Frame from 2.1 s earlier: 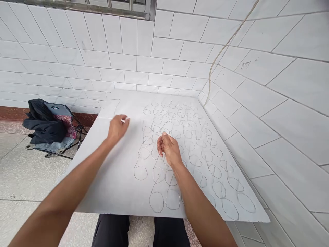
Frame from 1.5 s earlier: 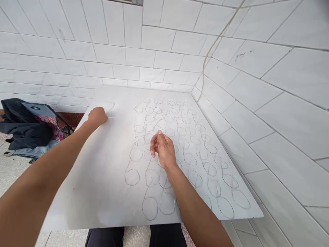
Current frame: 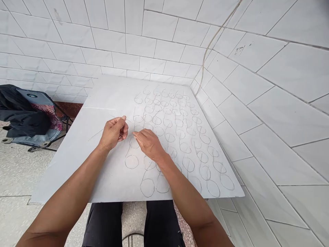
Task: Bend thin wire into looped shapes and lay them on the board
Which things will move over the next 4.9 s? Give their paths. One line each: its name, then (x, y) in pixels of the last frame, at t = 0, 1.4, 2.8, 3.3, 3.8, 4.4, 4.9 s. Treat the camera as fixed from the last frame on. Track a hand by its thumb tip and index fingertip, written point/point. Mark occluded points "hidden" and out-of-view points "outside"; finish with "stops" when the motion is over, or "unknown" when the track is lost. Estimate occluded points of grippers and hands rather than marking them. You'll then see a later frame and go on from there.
thin wire loop with tail: (130, 130) (136, 124) (137, 131) (136, 131) (134, 127) (119, 113) (99, 94)
left hand: (127, 117)/(122, 129) (131, 121)/(134, 121) (134, 122)/(137, 125) (133, 122)/(135, 126) (130, 119)/(133, 125) (114, 126)/(112, 124) (114, 131)/(120, 130)
right hand: (136, 137)/(131, 136) (139, 133)/(136, 127) (139, 132)/(138, 137) (136, 133)/(136, 138) (136, 138)/(137, 145) (135, 121)/(138, 129) (110, 97)/(109, 100)

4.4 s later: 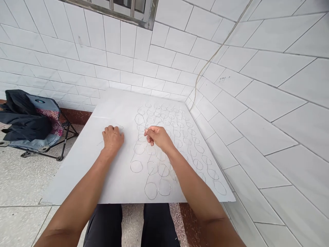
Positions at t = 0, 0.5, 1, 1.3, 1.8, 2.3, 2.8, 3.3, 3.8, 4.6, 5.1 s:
thin wire with hooked end: (102, 141) hidden hidden hidden hidden hidden (129, 126) (137, 123) (147, 130) (143, 129) (144, 132)
thin wire loop with tail: (140, 121) (117, 106) (116, 102) (115, 100) (113, 98) stops
left hand: (121, 133)/(119, 131) (122, 137)/(126, 136) (123, 137)/(126, 137) (123, 137)/(126, 136) (124, 137)/(127, 136) (123, 136)/(127, 135) (130, 129)/(132, 128) (124, 123)/(127, 126) (140, 134)/(138, 121) (135, 139)/(142, 128) (135, 142)/(145, 134)
right hand: (145, 129)/(146, 136) (119, 107)/(118, 109) (122, 112)/(119, 108) (118, 110)/(116, 106) (112, 108)/(112, 106) (115, 105)/(117, 101) (134, 117)/(135, 126) (152, 119)/(151, 124) (152, 132)/(156, 140) (145, 132)/(141, 133) (148, 134)/(142, 133)

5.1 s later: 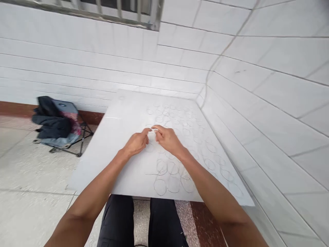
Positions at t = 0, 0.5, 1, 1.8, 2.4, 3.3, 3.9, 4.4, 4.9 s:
thin wire with hooked end: (152, 130) (146, 156) (153, 186) (170, 220) outside (160, 242) (155, 216) (154, 228) (153, 227)
left hand: (144, 139)/(153, 131) (132, 171)/(144, 158) (134, 202)/(141, 184) outside/(174, 240) outside outside (152, 240)/(154, 214) (148, 231)/(149, 204) (147, 227)/(147, 204)
right hand: (156, 131)/(150, 131) (157, 161)/(146, 158) (168, 195)/(160, 190) (178, 217)/(165, 205) (171, 232)/(159, 223) (171, 226)/(161, 208) (164, 226)/(155, 207) (166, 240)/(157, 229) (164, 235)/(156, 215)

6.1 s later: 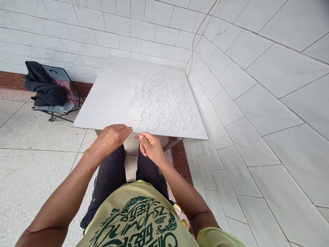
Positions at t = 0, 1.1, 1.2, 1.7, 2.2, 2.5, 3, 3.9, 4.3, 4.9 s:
thin wire with hooked end: (135, 133) (134, 139) (134, 140) (133, 140) (136, 139) (141, 137) (137, 141) (131, 143) (130, 142) (136, 135)
left hand: (130, 133)/(130, 134) (130, 144)/(134, 138) (131, 142)/(132, 132) (134, 141)/(132, 129) (135, 143)/(133, 132) (131, 139)/(128, 130) (135, 133)/(126, 144) (127, 127)/(125, 140) (130, 125)/(125, 138) (127, 129)/(129, 133)
right hand: (140, 135)/(135, 140) (141, 139)/(136, 142) (139, 140)/(135, 143) (136, 143)/(132, 142) (137, 139)/(136, 146) (143, 135)/(141, 142) (138, 140)/(138, 147) (137, 145)/(134, 147) (133, 147)/(134, 148) (138, 142)/(137, 145)

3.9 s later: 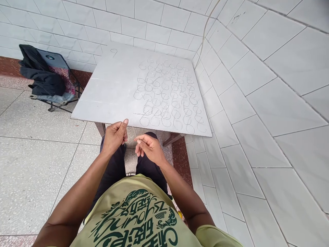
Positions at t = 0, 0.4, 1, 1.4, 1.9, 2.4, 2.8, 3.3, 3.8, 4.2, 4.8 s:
thin wire with hooked end: (131, 138) (131, 137) (136, 130) (137, 123) (134, 90) (117, 66) (108, 53) stops
left hand: (128, 121)/(125, 135) (131, 118)/(125, 132) (128, 123)/(130, 128) (128, 117)/(130, 122) (122, 108)/(122, 112) (122, 92)/(122, 97) (125, 88)/(124, 90) (125, 89)/(126, 91) (125, 89)/(125, 91) (126, 88)/(125, 91) (125, 84)/(124, 87)
right hand: (138, 141)/(135, 142) (134, 142)/(134, 143) (138, 137)/(137, 139) (140, 133)/(140, 136) (137, 105)/(137, 110) (124, 77)/(124, 77) (115, 63)/(115, 63) (113, 62)/(112, 62) (115, 61)/(115, 61) (144, 59)/(140, 58) (141, 61)/(140, 63)

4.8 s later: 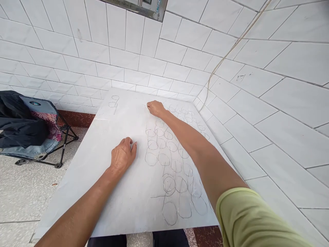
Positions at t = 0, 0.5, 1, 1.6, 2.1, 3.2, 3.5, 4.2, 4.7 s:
thin wire loop with tail: (148, 110) (122, 133) (126, 139) (130, 139) (130, 143) (132, 142) (131, 142) (133, 144) (129, 144)
left hand: (135, 143)/(132, 145) (108, 122)/(117, 125) (115, 123)/(127, 135) (129, 133)/(127, 124) (125, 135)/(127, 142) (131, 139)/(133, 138) (128, 131)/(132, 138) (124, 127)/(130, 135) (124, 128)/(127, 136)
right hand: (150, 109)/(149, 112) (127, 139)/(129, 140) (130, 144)/(132, 145) (134, 141)/(134, 143) (135, 144)/(135, 146) (137, 147)/(134, 147) (138, 150)/(130, 145) (137, 144)/(138, 146) (134, 149)/(136, 154)

